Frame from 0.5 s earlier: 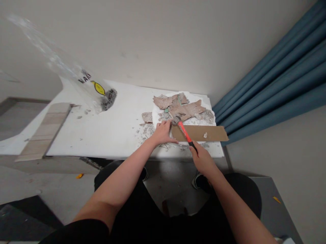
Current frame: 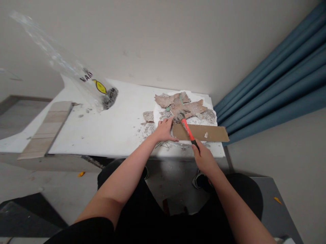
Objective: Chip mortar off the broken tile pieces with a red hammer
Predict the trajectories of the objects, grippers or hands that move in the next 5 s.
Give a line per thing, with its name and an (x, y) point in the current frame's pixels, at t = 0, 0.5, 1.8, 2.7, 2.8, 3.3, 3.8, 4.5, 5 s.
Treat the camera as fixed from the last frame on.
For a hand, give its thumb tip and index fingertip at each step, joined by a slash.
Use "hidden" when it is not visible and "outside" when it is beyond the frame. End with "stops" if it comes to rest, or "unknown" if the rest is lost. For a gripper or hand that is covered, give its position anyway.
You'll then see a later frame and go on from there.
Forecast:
red and black claw hammer: (188, 131) (191, 132) (222, 144) (196, 132) stops
left hand: (178, 142)/(175, 116) (178, 142)/(176, 116) (175, 134)/(172, 124) (159, 137)/(155, 137) (155, 135)/(153, 135) (170, 118)/(167, 119) (173, 119)/(172, 121) stops
right hand: (192, 146)/(190, 141) (196, 146)/(192, 141) (220, 155)/(216, 151) (199, 143)/(195, 141) (199, 143)/(195, 141) (199, 144)/(196, 140) stops

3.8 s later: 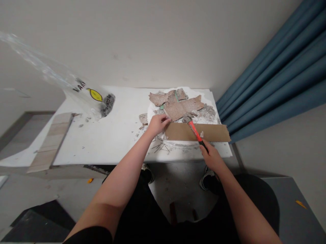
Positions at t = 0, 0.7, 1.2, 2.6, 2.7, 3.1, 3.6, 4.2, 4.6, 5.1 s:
red and black claw hammer: (196, 133) (195, 132) (196, 132) (186, 125) (185, 129) (185, 126) (185, 127) (184, 124) (184, 128) (180, 133)
left hand: (170, 120)/(169, 123) (170, 121)/(167, 124) (170, 121)/(168, 125) (172, 123)/(170, 126) (172, 122)/(170, 125) (172, 122)/(171, 125) (172, 123)/(171, 126) (172, 123)/(170, 126) (175, 130)/(170, 125) (172, 140)/(167, 127)
right hand: (200, 146)/(197, 140) (200, 146)/(197, 140) (200, 146)/(198, 139) (191, 144)/(189, 138) (191, 144)/(189, 139) (190, 144)/(188, 137) (189, 143)/(187, 138) (189, 143)/(188, 137) (190, 145)/(188, 138) (186, 147)/(186, 141)

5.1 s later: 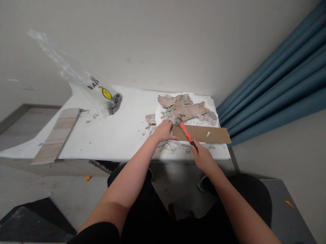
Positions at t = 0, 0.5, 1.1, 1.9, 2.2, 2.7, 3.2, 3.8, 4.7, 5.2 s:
red and black claw hammer: (187, 134) (191, 132) (188, 134) (201, 137) (202, 138) (203, 139) stops
left hand: (178, 139)/(174, 128) (153, 127)/(153, 124) (155, 139)/(155, 138) (153, 128)/(153, 125) (174, 116)/(174, 115) (168, 125)/(170, 127) (180, 118)/(177, 119) (180, 117)/(178, 117) (179, 121)/(177, 123) (180, 121)/(177, 124)
right hand: (193, 146)/(192, 141) (194, 146)/(192, 142) (195, 148)/(192, 144) (205, 149)/(202, 145) (206, 151)/(202, 145) stops

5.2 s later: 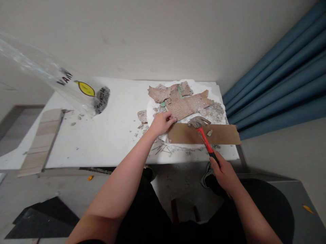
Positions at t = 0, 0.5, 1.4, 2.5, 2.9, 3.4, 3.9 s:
red and black claw hammer: (206, 142) (206, 141) (206, 141) (196, 130) (192, 132) stops
right hand: (210, 158)/(207, 149) (211, 158)/(207, 149) (211, 157)/(206, 149) (200, 150)/(197, 143) (199, 150)/(197, 142) (198, 153)/(195, 146) (197, 153)/(195, 145)

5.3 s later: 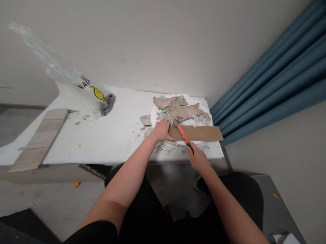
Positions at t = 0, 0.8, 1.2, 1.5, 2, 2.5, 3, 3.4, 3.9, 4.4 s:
red and black claw hammer: (183, 135) (204, 134) (204, 134) (204, 134) (204, 134) (204, 134) (204, 134) (204, 133) (192, 126) (193, 128)
left hand: (176, 143)/(171, 128) (153, 144)/(153, 144) (170, 125)/(169, 124) (176, 124)/(173, 125) (176, 125)/(173, 126) (176, 124)/(173, 126) stops
right hand: (189, 147)/(187, 143) (208, 145)/(204, 143) (207, 145)/(204, 142) (207, 146)/(204, 142) (207, 145)/(204, 142) (207, 146)/(204, 142) (207, 146)/(204, 142) (208, 145)/(204, 142) (196, 141)/(192, 138) (196, 143)/(192, 140)

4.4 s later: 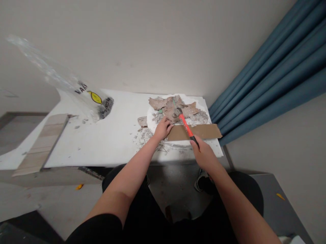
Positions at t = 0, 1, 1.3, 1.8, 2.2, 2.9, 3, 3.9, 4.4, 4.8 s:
red and black claw hammer: (187, 127) (183, 133) (181, 134) (184, 133) (210, 128) (204, 134) (202, 134) (195, 136) stops
left hand: (173, 125)/(172, 127) (173, 132)/(168, 119) (173, 131)/(167, 119) (173, 131)/(168, 120) (174, 122)/(177, 128) (150, 145)/(148, 146) (154, 150)/(152, 150) (174, 123)/(171, 125) stops
right hand: (191, 142)/(187, 139) (188, 145)/(186, 142) (187, 146)/(185, 143) (188, 144)/(185, 143) (210, 140)/(205, 138) (204, 145)/(201, 142) (202, 145)/(199, 143) (197, 148)/(193, 145) stops

